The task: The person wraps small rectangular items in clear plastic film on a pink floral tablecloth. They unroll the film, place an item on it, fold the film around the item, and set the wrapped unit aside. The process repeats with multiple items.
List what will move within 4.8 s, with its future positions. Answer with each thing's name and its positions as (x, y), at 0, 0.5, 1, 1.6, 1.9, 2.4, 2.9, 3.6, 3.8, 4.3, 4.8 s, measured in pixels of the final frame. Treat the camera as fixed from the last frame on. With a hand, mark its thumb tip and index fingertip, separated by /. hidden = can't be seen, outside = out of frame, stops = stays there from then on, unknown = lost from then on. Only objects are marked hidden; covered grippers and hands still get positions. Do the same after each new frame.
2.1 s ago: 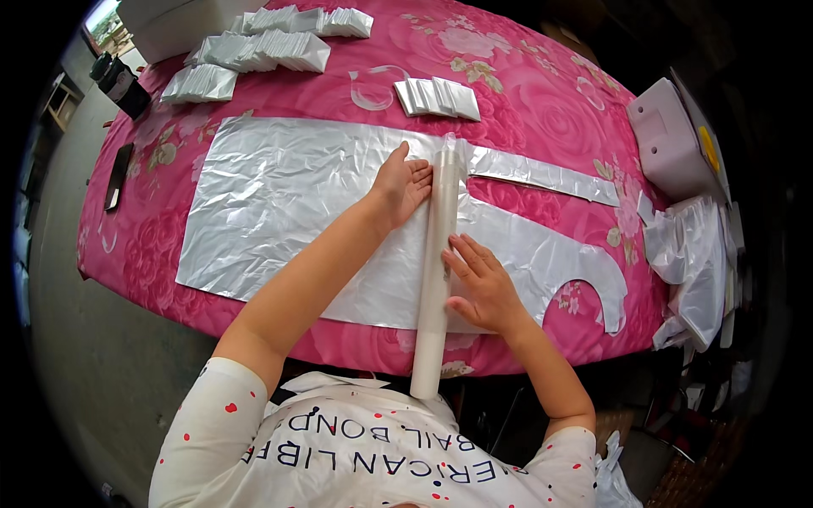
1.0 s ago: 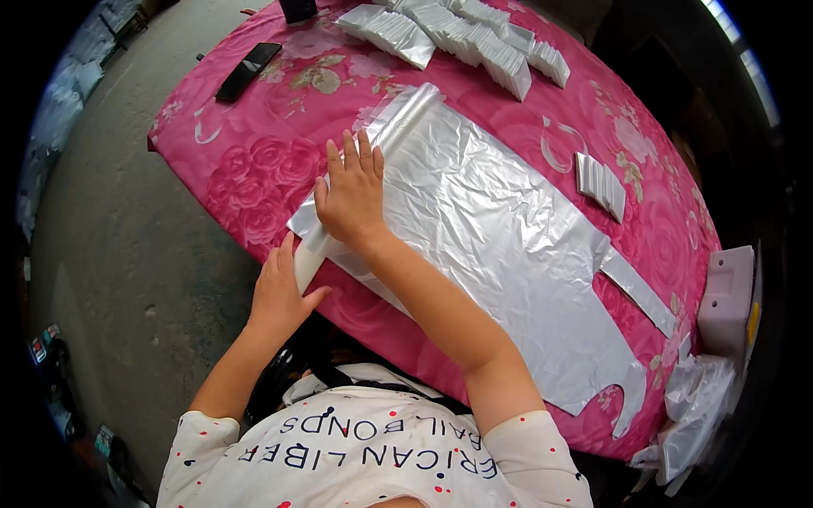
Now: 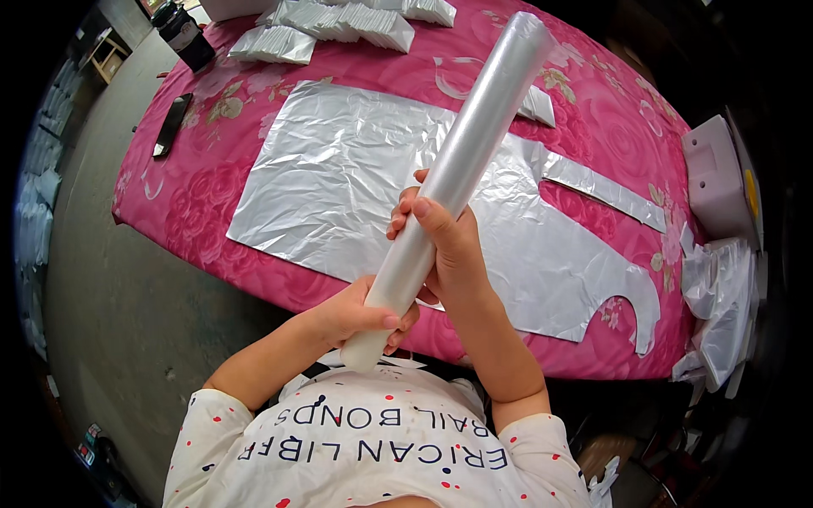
cream plastic rolling tube: (445, 193) (404, 270) (373, 294) (333, 330) (417, 272) (449, 246) (515, 226) (481, 186) (490, 159) (488, 169) (488, 169)
translucent plastic apron: (467, 146) (429, 247) (402, 270) (502, 229) (453, 230) (458, 216) (455, 234) (452, 239) (451, 240) (444, 278) (459, 222)
left hand: (400, 316)/(428, 302) (359, 312)/(361, 325) (340, 344)/(346, 346) (279, 371)/(293, 352) (377, 287)/(390, 255) (427, 344)/(442, 281) (449, 362)/(457, 298) (416, 358)/(452, 311) (401, 348)/(440, 326) (415, 317)/(446, 298) (436, 245)/(433, 217)
right hand: (418, 197)/(419, 173) (473, 179)/(475, 173) (462, 206)/(464, 216) (573, 181)/(570, 185) (510, 163)/(511, 171) (507, 150)/(508, 153) (514, 237)/(521, 207) (480, 196)/(478, 164) (489, 167)/(491, 139) (456, 297)/(446, 271) (468, 245)/(469, 254)

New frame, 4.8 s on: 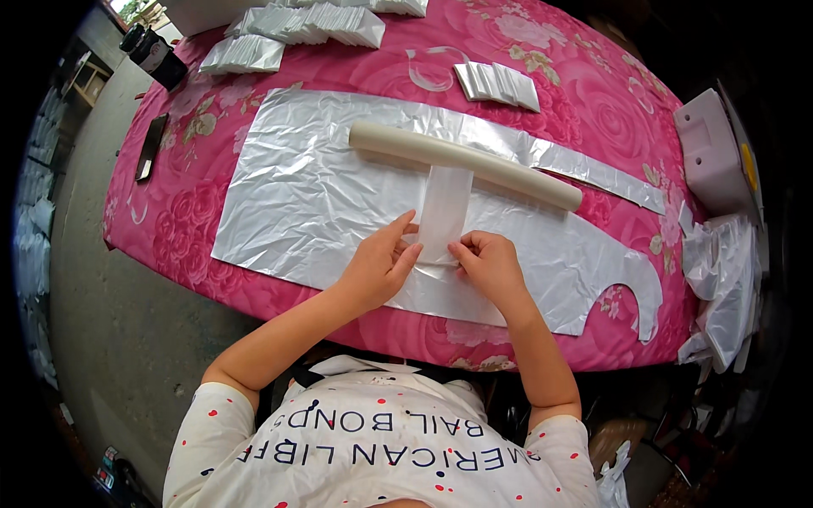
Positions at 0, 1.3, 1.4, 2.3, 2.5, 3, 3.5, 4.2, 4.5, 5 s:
cream plastic rolling tube: (467, 163) (467, 163) (467, 163) (467, 163) (467, 163) (467, 163) (467, 163) (467, 163) (467, 163) (475, 237)
translucent plastic apron: (442, 222) (442, 265) (444, 247) (454, 238) (456, 240) (454, 239) (331, 336) (523, 83) (526, 90) (528, 90)
left hand: (419, 249)/(415, 219) (412, 291)/(438, 265) (419, 274)/(429, 242) (445, 248)/(455, 206) (466, 283)/(464, 219) (441, 283)/(431, 218) (327, 347)/(340, 352) (357, 341)/(359, 311) (350, 331)/(352, 298) (458, 302)/(463, 237)
right hand: (453, 244)/(456, 253) (463, 275)/(457, 265) (463, 266)/(461, 258) (461, 248)/(467, 257) (462, 247)/(469, 259) (467, 245)/(484, 215) (320, 337)/(315, 299) (533, 86)/(533, 93) (525, 103)/(542, 99) (494, 311)/(509, 267)

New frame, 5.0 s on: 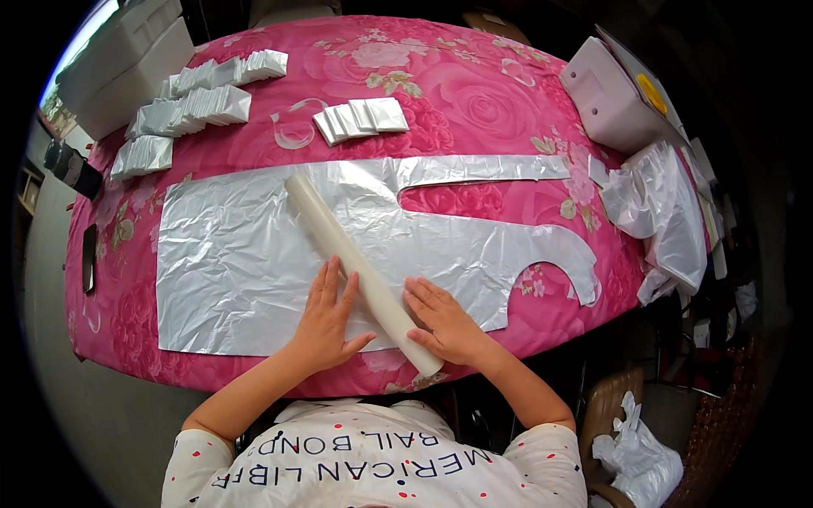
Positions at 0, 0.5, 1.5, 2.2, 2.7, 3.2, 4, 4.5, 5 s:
cream plastic rolling tube: (358, 273) (393, 282) (383, 287) (383, 287) (383, 287) (383, 287) (365, 294) (189, 308) (166, 295)
translucent plastic apron: (362, 248) (369, 253) (324, 287) (286, 268) (285, 263) (280, 264) (265, 265) (188, 285) (178, 263)
left hand: (371, 334)/(355, 275) (416, 342)/(412, 288) (303, 301)/(296, 315) (343, 294)/(344, 258) (373, 301)/(371, 261) (376, 299)/(374, 259) (294, 316)/(274, 270) (138, 373)/(140, 348) (207, 376)/(166, 353)
right hand: (410, 332)/(412, 287) (569, 270)/(572, 265) (388, 302)/(388, 300) (419, 316)/(425, 305) (466, 150)/(449, 150) (285, 142)/(279, 145) (362, 324)/(346, 282) (211, 323)/(191, 301) (155, 286)/(151, 247)

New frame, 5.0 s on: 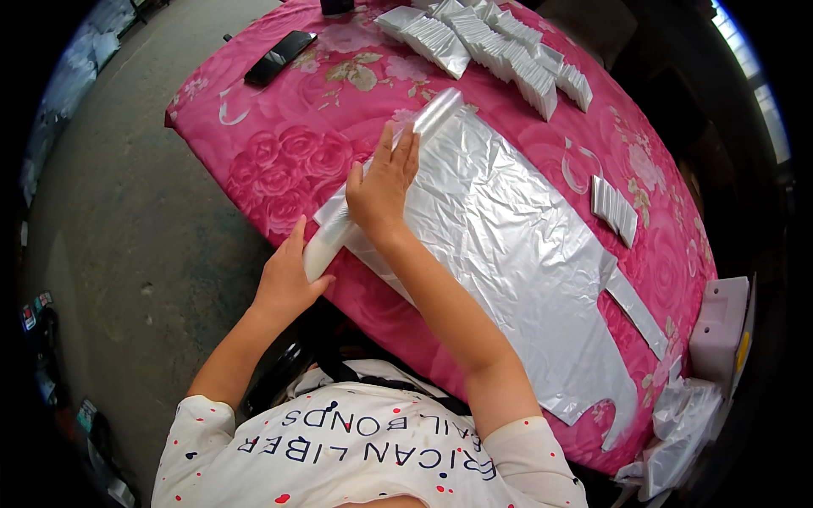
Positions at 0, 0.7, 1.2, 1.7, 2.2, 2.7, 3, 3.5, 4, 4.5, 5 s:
cream plastic rolling tube: (377, 182) (519, 289) (461, 322) (426, 325) (381, 352) (491, 332) (514, 315) (515, 324) (562, 302) (572, 241) (572, 246)
translucent plastic apron: (394, 159) (538, 261) (482, 294) (464, 305) (541, 298) (506, 290) (525, 286) (525, 288) (515, 302) (508, 301) (495, 339)
left hand: (332, 277)/(304, 220) (432, 333)/(465, 344) (398, 347)/(393, 355) (380, 369)/(374, 360) (326, 382)/(329, 371) (451, 327)/(473, 304) (457, 378)/(494, 341) (457, 401)/(490, 352) (450, 391)/(492, 354) (439, 387)/(481, 367) (448, 389)/(478, 371)
right hand: (360, 158)/(395, 124) (528, 264)/(518, 242) (571, 240)/(563, 236) (534, 276)/(528, 278) (613, 280)/(609, 283) (579, 252)/(576, 255) (577, 245)/(576, 245) (509, 339)/(522, 311) (557, 321)/(574, 296) (570, 249)/(580, 226) (501, 350)/(496, 326)

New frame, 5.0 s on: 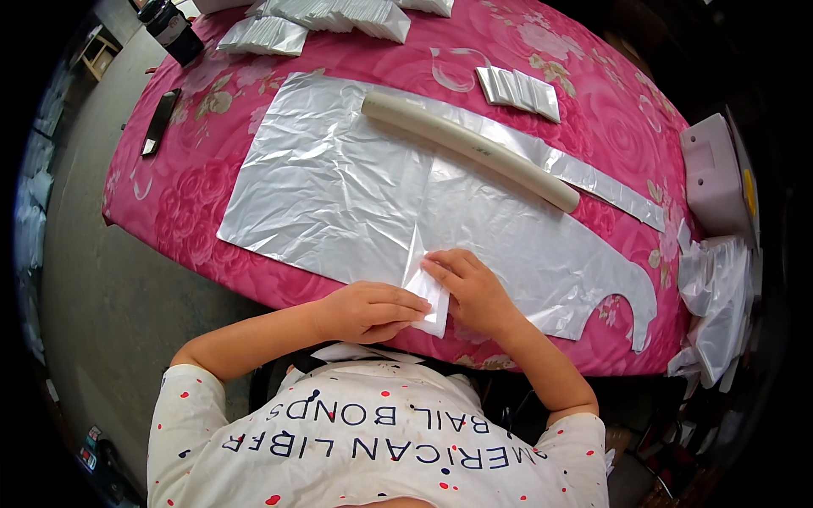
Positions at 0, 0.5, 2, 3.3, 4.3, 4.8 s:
translucent plastic apron: (431, 279) (443, 268) (437, 253) (442, 216) (415, 239) (348, 325)
left hand: (400, 349)/(422, 320) (416, 267)/(422, 229) (404, 286)/(433, 264) (430, 224)/(424, 173) (339, 334)/(351, 331) (333, 340)/(332, 326)
right hand: (450, 288)/(426, 265) (454, 256)/(450, 247) (460, 274)/(442, 261) (459, 217)/(461, 238) (372, 245)/(390, 199) (370, 320)/(369, 311)

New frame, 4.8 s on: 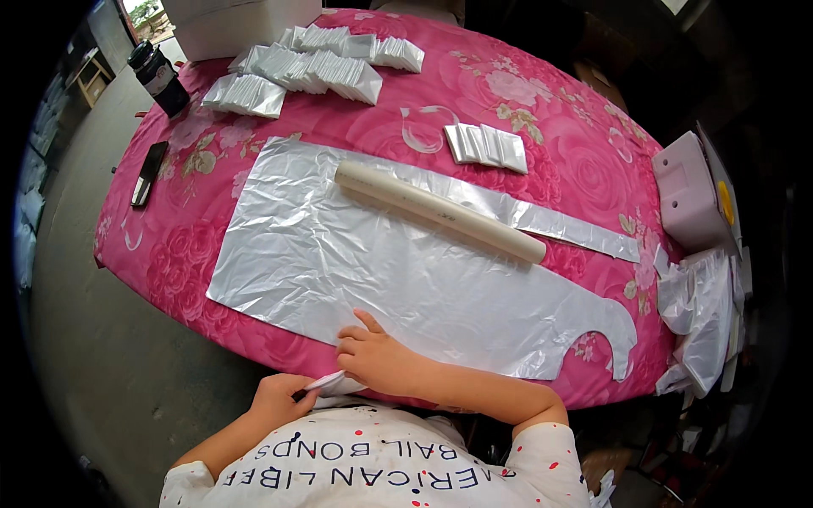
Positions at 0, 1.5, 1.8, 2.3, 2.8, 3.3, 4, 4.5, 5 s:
cream plastic rolling tube: (442, 211) (443, 280) (464, 300) (477, 308) (472, 307) (474, 311) stops
translucent plastic apron: (330, 380) (515, 149) stops
translucent plastic apron: (400, 264) (400, 264) (469, 285) (484, 295) (371, 266) (383, 262) (385, 261) (392, 267) (372, 255)
left hand: (318, 392)/(317, 380) (459, 360)/(468, 308) (475, 380)/(485, 333) (492, 364)/(499, 322) (283, 259)/(289, 255) (444, 320)/(462, 285) (450, 324)/(460, 283) (448, 325)/(460, 286) (464, 330)/(469, 286)
right hand: (352, 374)/(350, 366) (532, 329)/(551, 300) (607, 338)/(617, 328) (529, 347)/(539, 343) (454, 398)/(476, 384) (441, 410)/(457, 402) (523, 208)/(494, 222) (635, 195)/(623, 177) (304, 256)/(305, 224)

